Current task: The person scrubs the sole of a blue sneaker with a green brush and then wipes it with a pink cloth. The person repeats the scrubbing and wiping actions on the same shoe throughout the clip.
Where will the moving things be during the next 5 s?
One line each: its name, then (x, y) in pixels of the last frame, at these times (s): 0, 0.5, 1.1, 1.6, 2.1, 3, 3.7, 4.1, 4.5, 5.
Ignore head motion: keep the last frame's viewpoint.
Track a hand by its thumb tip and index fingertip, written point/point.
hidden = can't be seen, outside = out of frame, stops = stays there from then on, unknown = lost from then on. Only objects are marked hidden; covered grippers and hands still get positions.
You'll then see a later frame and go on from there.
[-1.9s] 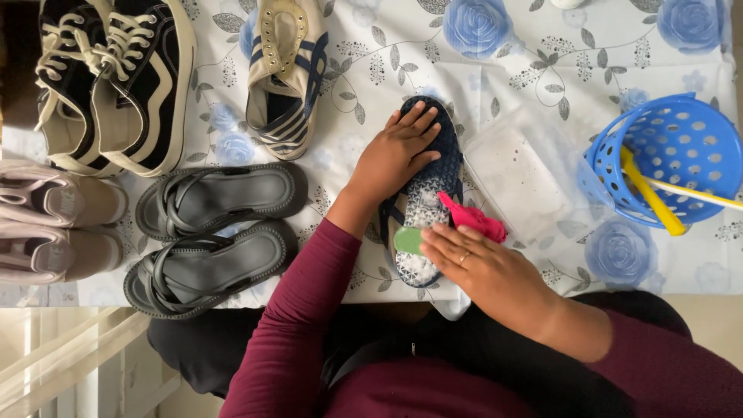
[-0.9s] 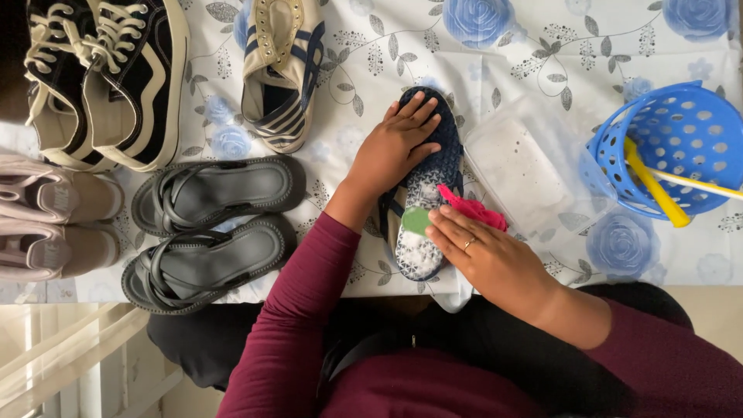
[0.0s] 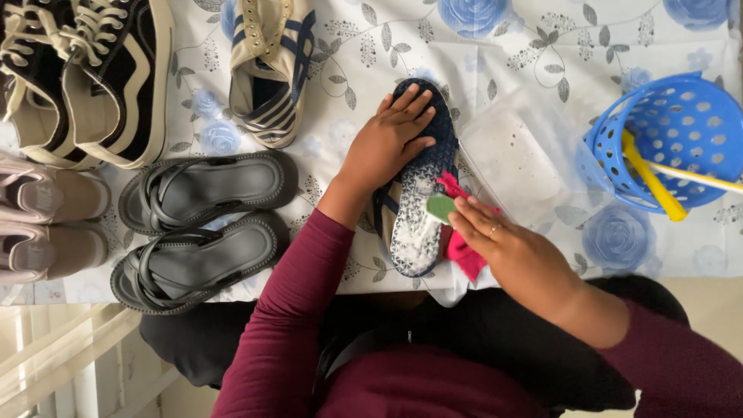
green scrub brush: (450, 214) (442, 253) (451, 230) (443, 201) (423, 210) (424, 201) (415, 257) (433, 273) (527, 182) (528, 180)
right hand: (490, 236)/(452, 215) (491, 276)/(443, 258) (520, 255)/(454, 240) (472, 231)/(444, 207) (449, 236)/(423, 217) (466, 230)/(422, 207) (451, 282)/(413, 266) (469, 294)/(429, 265) (539, 214)/(540, 171) (551, 210)/(542, 178)

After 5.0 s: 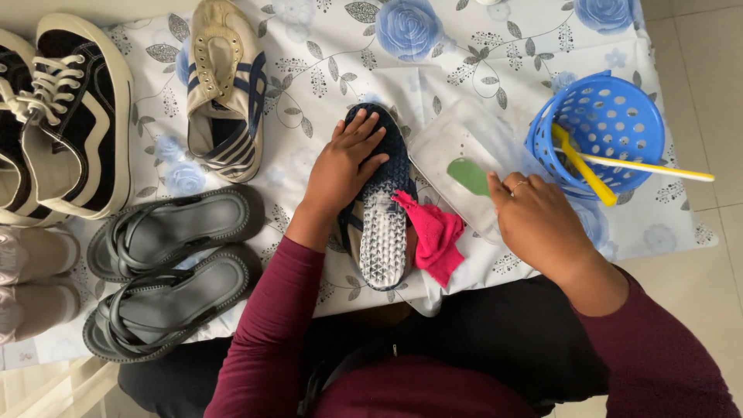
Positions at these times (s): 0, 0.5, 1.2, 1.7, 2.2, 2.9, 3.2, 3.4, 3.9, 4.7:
green scrub brush: (483, 185) (498, 185) (494, 178) (509, 183) stops
pink cloth: (434, 237) (434, 237) (434, 237) (419, 244) (419, 244) (392, 213) (403, 216) (403, 232) (411, 225) (401, 215)
right hand: (504, 210)/(492, 181) (545, 201)/(508, 180) (499, 205)/(475, 187) (418, 220)/(405, 198) (418, 231)/(412, 213) (380, 218)/(365, 198) (380, 226)/(362, 227) (372, 256)/(357, 260) (356, 242)/(352, 246) (397, 203)/(387, 189)

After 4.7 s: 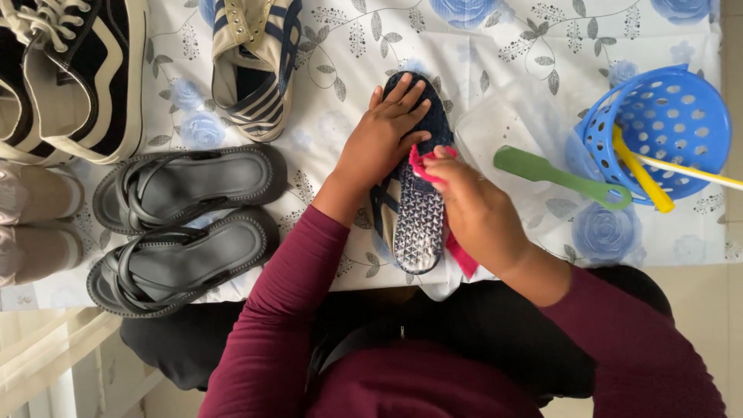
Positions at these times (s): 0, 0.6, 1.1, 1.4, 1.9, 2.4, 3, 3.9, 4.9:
pink cloth: (445, 197) (446, 238) (445, 237) (449, 224) (464, 232) (478, 227) (457, 244) (440, 216) (446, 234)
right hand: (441, 185)/(433, 167) (416, 277)/(401, 279) (414, 270)/(400, 267) (434, 245)/(415, 245) (453, 259)/(439, 266) (460, 271)/(449, 264) (445, 178)/(430, 173) (425, 182)/(411, 177) (429, 204)/(419, 210)

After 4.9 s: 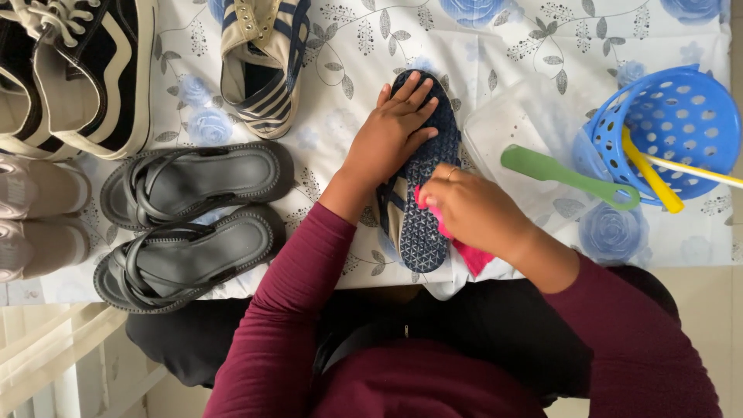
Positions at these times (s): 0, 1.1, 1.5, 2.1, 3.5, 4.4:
pink cloth: (453, 232) (426, 205) (470, 204) (431, 205) (422, 241) (420, 209)
right hand: (436, 202)/(426, 208) (425, 220)/(433, 177) (474, 191)/(470, 183) (441, 211)/(428, 191) (438, 241)/(416, 233) (433, 211)/(413, 189)

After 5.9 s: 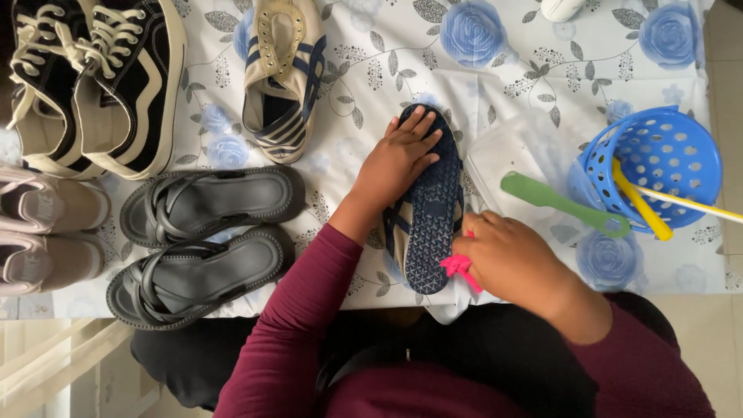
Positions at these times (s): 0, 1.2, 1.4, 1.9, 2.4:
pink cloth: (461, 266) (465, 249) stops
right hand: (476, 262)/(465, 257) (424, 226)/(434, 219) (424, 225)/(434, 219) (427, 218)/(435, 220) (436, 217)/(441, 216)

